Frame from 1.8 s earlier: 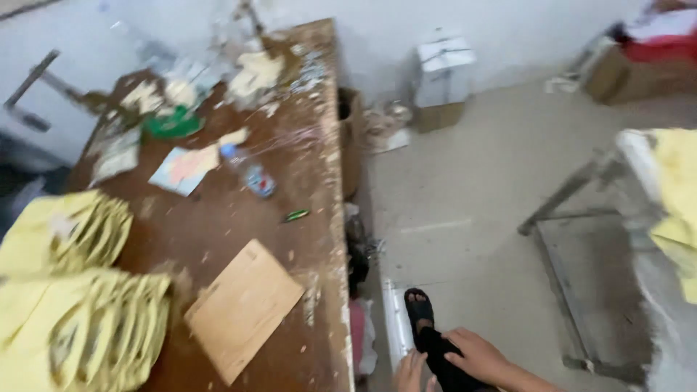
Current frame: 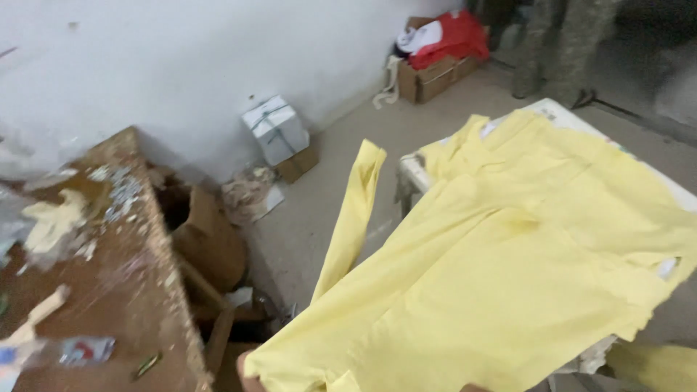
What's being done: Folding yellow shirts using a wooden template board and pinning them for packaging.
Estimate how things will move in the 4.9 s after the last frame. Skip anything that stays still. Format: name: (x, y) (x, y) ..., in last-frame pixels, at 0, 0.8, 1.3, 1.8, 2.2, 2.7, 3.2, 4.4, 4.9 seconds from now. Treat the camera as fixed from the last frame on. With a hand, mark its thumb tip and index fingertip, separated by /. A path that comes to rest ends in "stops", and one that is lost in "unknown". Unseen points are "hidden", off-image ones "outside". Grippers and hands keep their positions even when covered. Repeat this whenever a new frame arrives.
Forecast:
yellow long-sleeved shirt: (468, 283) outside outside outside outside outside outside outside outside
left hand: (291, 377)/(288, 369) outside unknown
right hand: outside/(477, 384) (309, 360)/(310, 354) outside outside outside outside outside outside unknown

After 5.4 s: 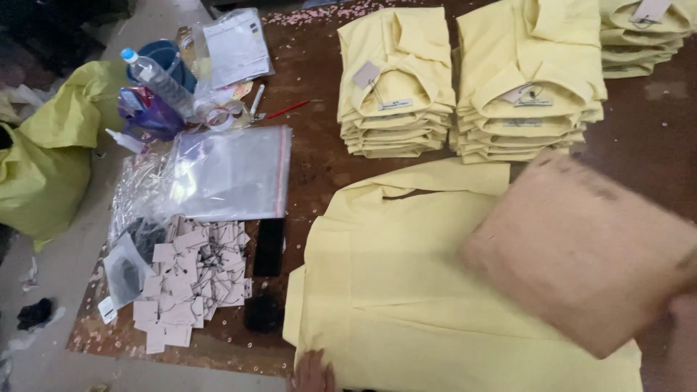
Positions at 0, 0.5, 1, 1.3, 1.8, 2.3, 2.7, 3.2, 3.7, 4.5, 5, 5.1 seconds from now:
yellow long-sleeved shirt: (446, 299) (446, 299) (446, 299) (446, 299) (446, 299) (460, 293) (461, 320) (465, 304) (466, 289) (470, 296) (461, 301) (461, 301)
wooden template board: (583, 253) (336, 325) (321, 327) (322, 326) (324, 307) stops
left hand: (329, 364)/(321, 348) (282, 358)/(276, 342) (282, 351)/(276, 337) (284, 349)/(279, 334) (275, 371)/(277, 369) (345, 389)/(342, 374) outside/(323, 386) (321, 321)/(303, 301) (409, 387)/(410, 354) (301, 358)/(290, 342) (299, 363)/(289, 370) (309, 362)/(301, 373)
right hand: (680, 255)/(675, 264) (404, 260)/(400, 261) (435, 369)/(443, 352) outside outside (498, 387)/(479, 381) outside (496, 361)/(516, 342) (454, 375)/(471, 345) outside/(502, 371) outside/(419, 378) outside/(415, 366)

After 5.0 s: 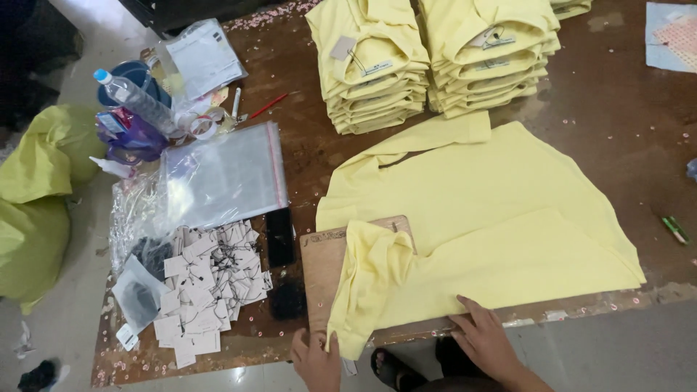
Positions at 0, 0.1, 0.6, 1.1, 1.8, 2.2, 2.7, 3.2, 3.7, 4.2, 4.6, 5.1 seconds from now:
yellow long-sleeved shirt: (474, 237) (474, 237) (487, 234) (482, 228) (467, 199) (465, 204) (476, 254) (483, 263) (482, 261) (482, 261) (478, 255) (486, 251)
left hand: (333, 336)/(325, 345) (343, 331)/(338, 343) (424, 300)/(417, 288) (367, 290)/(362, 283) (352, 189)/(341, 183) (348, 188)/(344, 198) (354, 262)/(355, 260) (351, 257)/(350, 268) (360, 228)/(338, 222) (363, 231)/(343, 221) (377, 245)/(365, 233) (402, 230)/(402, 226)
right hand: (452, 335)/(450, 320) (445, 336)/(444, 308) (477, 188)/(473, 167) (565, 244)/(550, 224) (508, 148)/(507, 136) (518, 154)/(519, 151) (574, 252)/(570, 240) (570, 251)/(566, 236) (472, 221)/(474, 199) (563, 194)/(579, 183) (432, 164)/(426, 164) (489, 293)/(488, 267)

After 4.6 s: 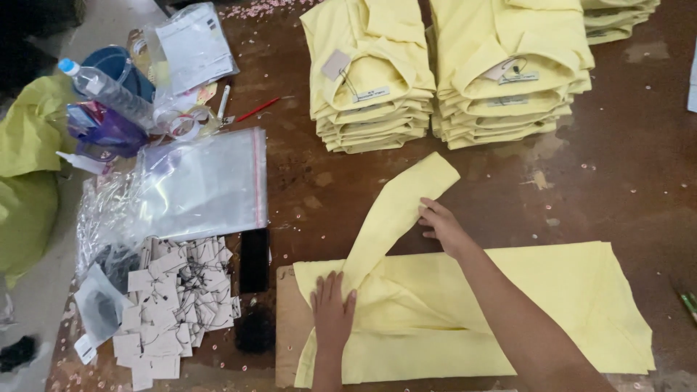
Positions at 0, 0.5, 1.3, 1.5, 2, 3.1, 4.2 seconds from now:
yellow long-sleeved shirt: (463, 316) (472, 314) (460, 303) (461, 303) (461, 303) (456, 303) (427, 326)
left hand: (352, 291)/(341, 273) (378, 288)/(381, 278) (330, 347)/(319, 358) (342, 323)/(323, 308) (422, 301)/(410, 275) (638, 368)/(604, 326) (591, 389)/(558, 377)
right hand: (424, 206)/(418, 201) (468, 375)/(470, 344) (340, 275)/(339, 255) (336, 281)/(333, 259) (522, 264)/(531, 239) (584, 262)/(584, 244) (519, 291)/(506, 285)

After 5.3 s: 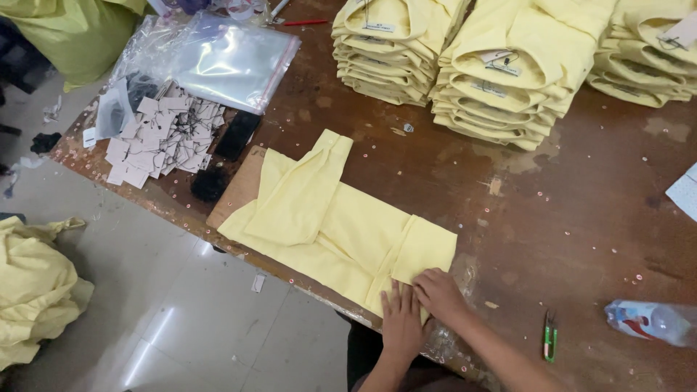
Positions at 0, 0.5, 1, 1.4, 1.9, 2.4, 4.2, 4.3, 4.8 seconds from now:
yellow long-sleeved shirt: (340, 234) (342, 234) (317, 216) (280, 204) (276, 200) (250, 175) (283, 209) stops
wooden template board: (240, 189) (240, 189) (240, 189) (240, 189) (246, 192) (275, 200) (341, 267) (342, 268) (354, 281)
left hand: (438, 319)/(415, 286) (434, 323)/(424, 283) (363, 277)/(381, 275) (222, 222)/(240, 216) (217, 220)/(217, 230) (197, 230)/(199, 227) (238, 217)/(246, 216) (242, 216)/(250, 213) (285, 192)/(294, 186)
right hand: (418, 287)/(416, 287) (451, 301)/(431, 279) (379, 251)/(382, 254) (239, 188)/(249, 193) (264, 162)/(285, 156) (277, 145)/(281, 141) (228, 272)/(257, 249) (237, 267)/(269, 245) (323, 272)/(317, 285)

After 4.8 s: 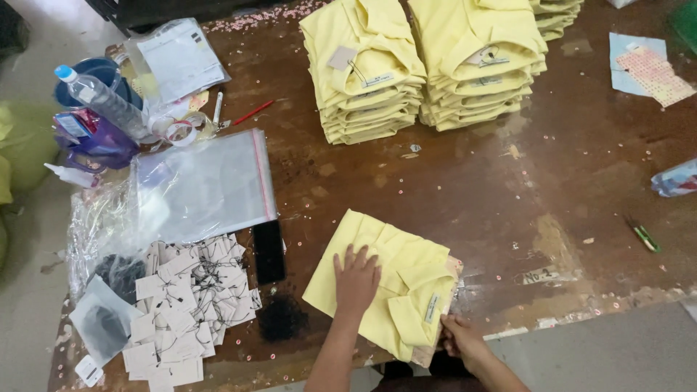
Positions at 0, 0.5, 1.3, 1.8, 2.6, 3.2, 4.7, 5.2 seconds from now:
yellow long-sleeved shirt: (381, 283) (381, 283) (375, 265) (358, 259) (358, 259) (351, 265) (343, 256) (343, 256)
wooden template board: (444, 305) (547, 292) (523, 222) stops
pale pink hang tag with black string: hidden hidden hidden hidden hidden (285, 293) (360, 293) (346, 282)
left hand: (379, 268)/(379, 257) (385, 290)/(375, 273) (380, 337)/(374, 319) (202, 314)/(193, 311) (180, 280)/(180, 284) (281, 284)/(287, 286) (361, 282)/(347, 296) (346, 269)/(335, 287)
right hand: (447, 316)/(452, 330) (605, 325)/(603, 341) (388, 329)/(375, 298) (347, 322)/(349, 292) (348, 322)/(350, 293) (367, 300)/(360, 289) (393, 259)/(391, 264) (394, 276)/(391, 270)

